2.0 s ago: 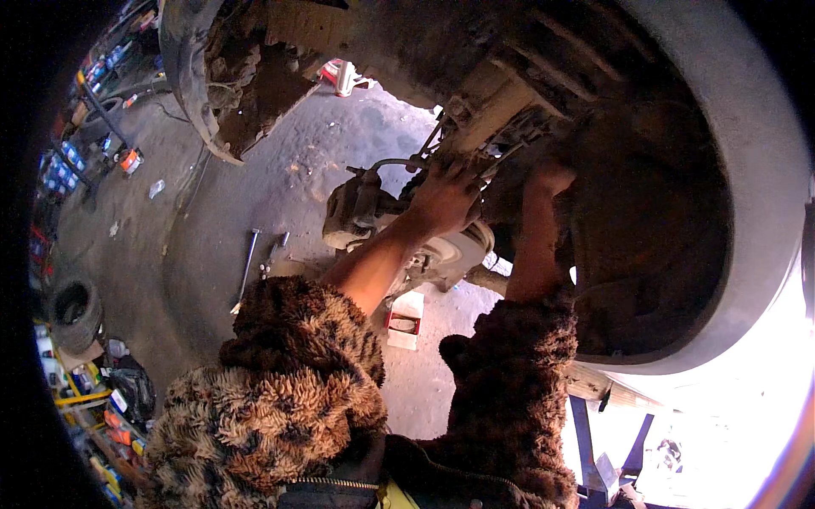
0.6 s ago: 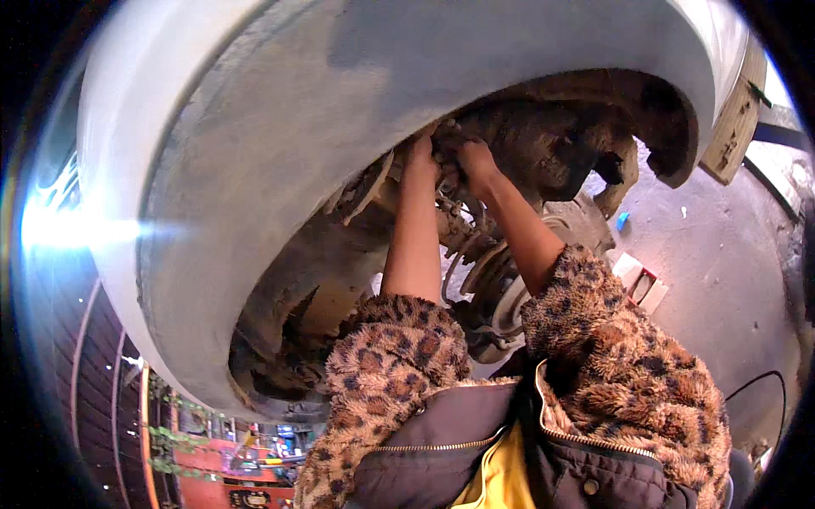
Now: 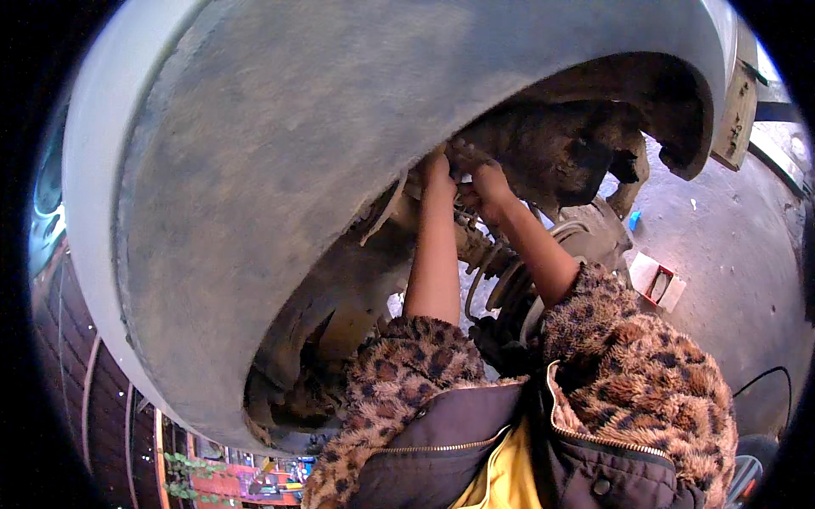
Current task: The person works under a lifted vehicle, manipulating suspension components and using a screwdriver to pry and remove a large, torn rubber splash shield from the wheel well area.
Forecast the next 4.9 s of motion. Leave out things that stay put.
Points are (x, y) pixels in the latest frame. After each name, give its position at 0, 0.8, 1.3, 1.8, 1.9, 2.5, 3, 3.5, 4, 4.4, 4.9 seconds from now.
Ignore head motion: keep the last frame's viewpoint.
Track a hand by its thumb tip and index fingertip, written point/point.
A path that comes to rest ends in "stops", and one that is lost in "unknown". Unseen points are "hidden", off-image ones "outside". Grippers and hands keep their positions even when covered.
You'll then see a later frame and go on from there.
flat metal pry tool (screwdriver): hidden hidden hidden (450, 138) (450, 137) (451, 140) hidden hidden hidden hidden (468, 144)
left hand: (438, 132)/(445, 134) (445, 132)/(459, 130) (453, 140)/(465, 133) (444, 131)/(460, 135) (444, 130)/(460, 135) (447, 136)/(462, 135) (442, 139)/(451, 136) (450, 140)/(457, 133) (449, 137)/(457, 132) (450, 128)/(457, 121) (465, 133)/(478, 139)
right hand: (460, 159)/(451, 147) (466, 156)/(461, 151) (475, 169)/(472, 154) (466, 159)/(465, 149) (466, 159)/(465, 148) (466, 163)/(463, 153) (462, 168)/(459, 159) (465, 167)/(462, 157) (467, 163)/(462, 152) (468, 154)/(470, 148) (478, 160)/(477, 152)

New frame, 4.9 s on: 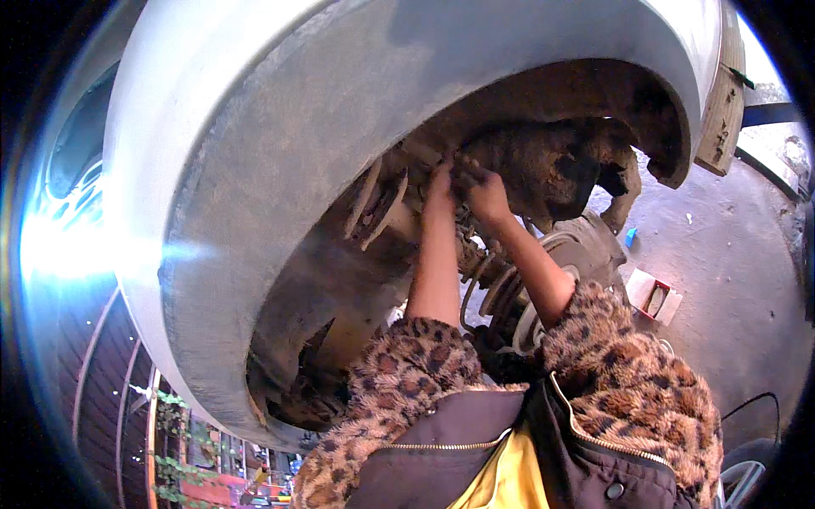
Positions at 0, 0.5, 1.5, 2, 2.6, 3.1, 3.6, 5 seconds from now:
flat metal pry tool (screwdriver): (455, 158) (475, 183) (424, 149) (427, 151) (436, 155) (430, 146) stops
left hand: (452, 148)/(464, 153) (446, 147)/(433, 141) (418, 148)/(429, 149) (418, 149)/(430, 154) (422, 146)/(432, 145) (424, 144)/(433, 143) (416, 150)/(427, 150) (421, 145)/(433, 144)
right hand: (464, 172)/(463, 165) (487, 189)/(487, 185) (434, 172)/(437, 169) (439, 174)/(439, 168) (442, 172)/(444, 170) (443, 174)/(443, 166) (435, 178)/(440, 175) (440, 171)/(443, 169)

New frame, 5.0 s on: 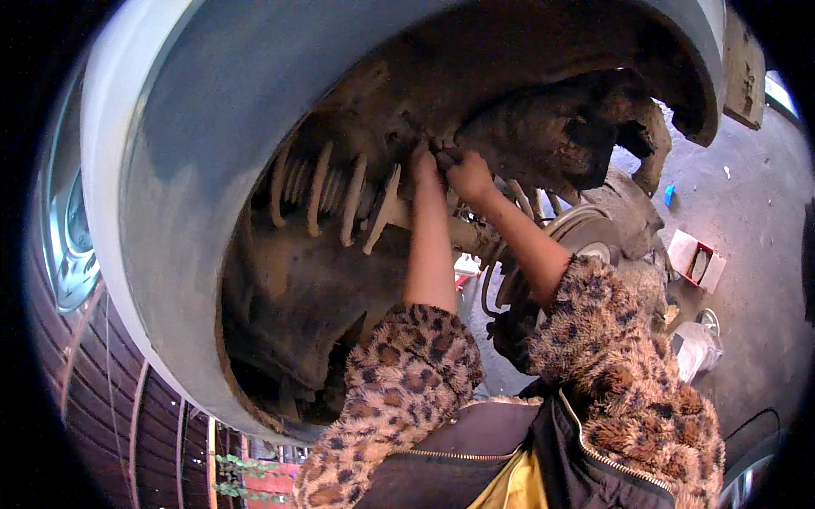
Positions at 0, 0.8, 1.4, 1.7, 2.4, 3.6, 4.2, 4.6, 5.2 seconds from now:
flat metal pry tool (screwdriver): (423, 135) (496, 156) (413, 137) (442, 148) (421, 136) (416, 133) (466, 145) (581, 156) (592, 166)
left hand: (419, 131)/(433, 128) (402, 117)/(401, 112) (454, 181)/(439, 167) (493, 238)/(488, 226) (500, 253)/(496, 243) (494, 253)/(493, 246) (497, 241)/(495, 232) (493, 139)/(465, 125) (522, 135)/(485, 112)
right hand: (442, 157)/(447, 153) (497, 166)/(498, 164) (428, 163)/(437, 163) (451, 165)/(448, 158) (441, 162)/(439, 152) (429, 155)/(430, 150) (477, 146)/(485, 146) (589, 179)/(588, 175) (608, 195)/(607, 188)

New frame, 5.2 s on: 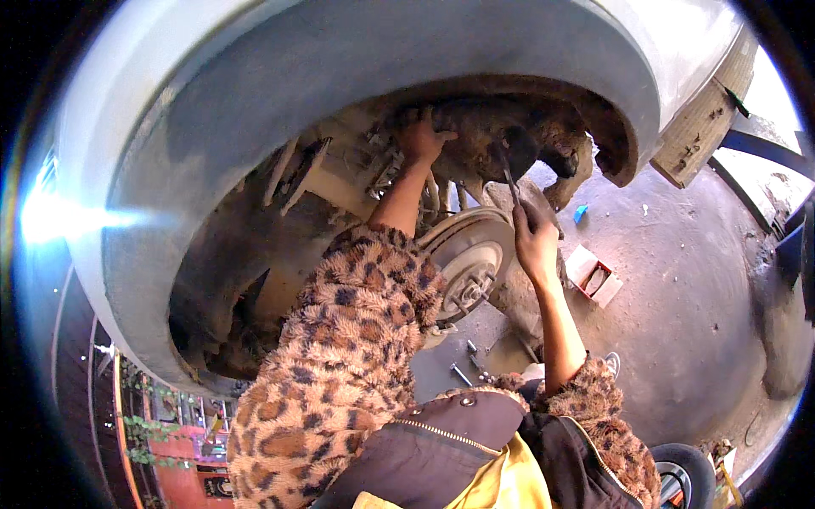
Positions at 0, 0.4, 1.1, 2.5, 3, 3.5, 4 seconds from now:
torn muddy rubber splash shield: (509, 143) (502, 152) (484, 180) stops
left hand: (455, 135)/(427, 106) (474, 135)/(446, 108) (434, 220)/(414, 223) (428, 223)/(423, 226) stops
right hand: (519, 210)/(520, 203) (500, 137)/(493, 123) (431, 89)/(418, 83) (390, 90)/(374, 84) (399, 92)/(384, 84) (405, 95)/(391, 87) (393, 98)/(381, 90)

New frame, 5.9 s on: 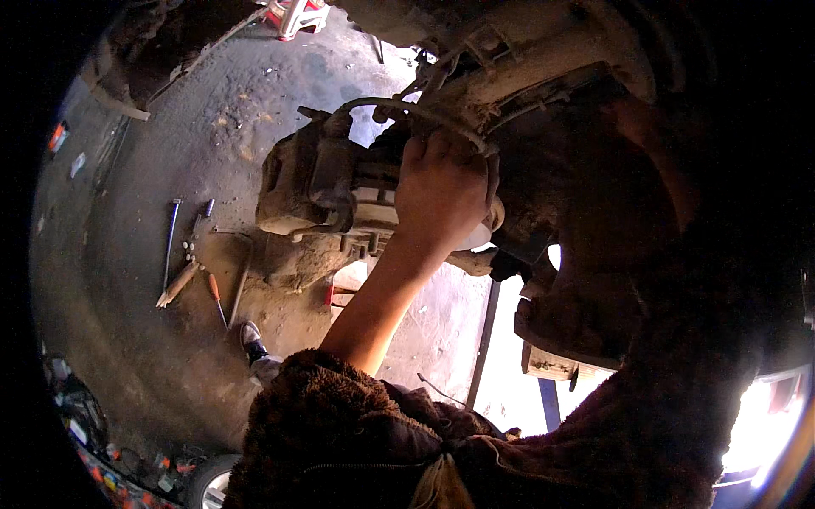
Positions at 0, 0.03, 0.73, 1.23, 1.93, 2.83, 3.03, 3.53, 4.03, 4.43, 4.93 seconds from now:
torn muddy rubber splash shield: (525, 232) (525, 232) (525, 232) (525, 232) (525, 232) (481, 252) (476, 242) (528, 262) stops
left hand: (491, 159)/(469, 153) (491, 160)/(469, 155) (488, 174)/(484, 158) (493, 153)/(474, 142) (486, 154)/(463, 159) (489, 171)/(479, 152) (477, 174)/(467, 150) (473, 148)/(461, 132) (465, 153)/(451, 150) stops
right hand: (600, 104)/(610, 100) (600, 104)/(611, 100) (602, 99)/(614, 100) (598, 111)/(611, 115) (590, 109)/(603, 116) (515, 146)/(527, 156) (500, 144)/(511, 155) (546, 144)/(543, 157) (525, 140)/(521, 153) (518, 139)/(516, 151) (519, 142)/(517, 150)

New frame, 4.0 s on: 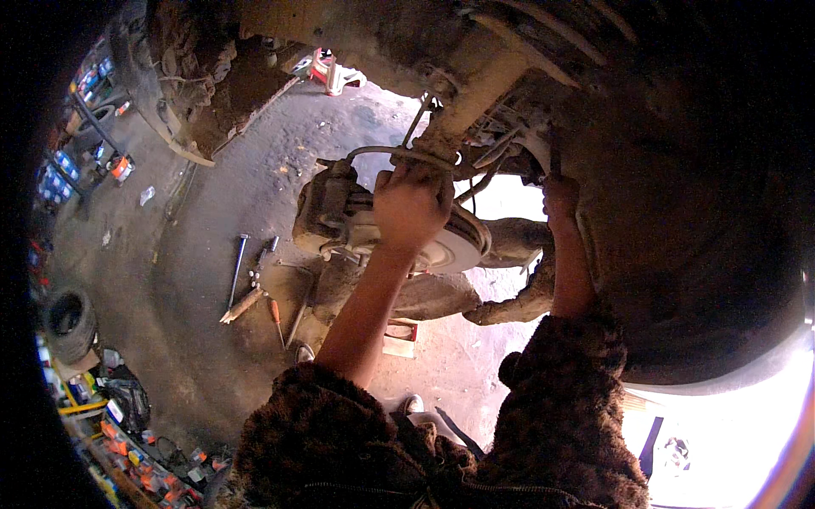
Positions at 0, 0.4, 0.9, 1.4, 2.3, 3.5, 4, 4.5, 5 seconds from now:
flat metal pry tool (screwdriver): (555, 157) (549, 154) (551, 154) (534, 135) (526, 253) (469, 329) (502, 333) (520, 327) (578, 305)
left hand: (444, 183)/(434, 182) (444, 183)/(434, 181) (446, 182)/(434, 183) (449, 181)/(439, 173) (444, 172)/(429, 168) (441, 204)/(424, 185) unknown
right hand: (545, 171)/(544, 184) (538, 171)/(538, 183) (539, 174)/(539, 182) (507, 128)/(509, 134) (526, 244)/(521, 246) (466, 345)/(462, 344) (492, 347)/(488, 348) (498, 341)/(503, 334) (501, 341)/(504, 337)

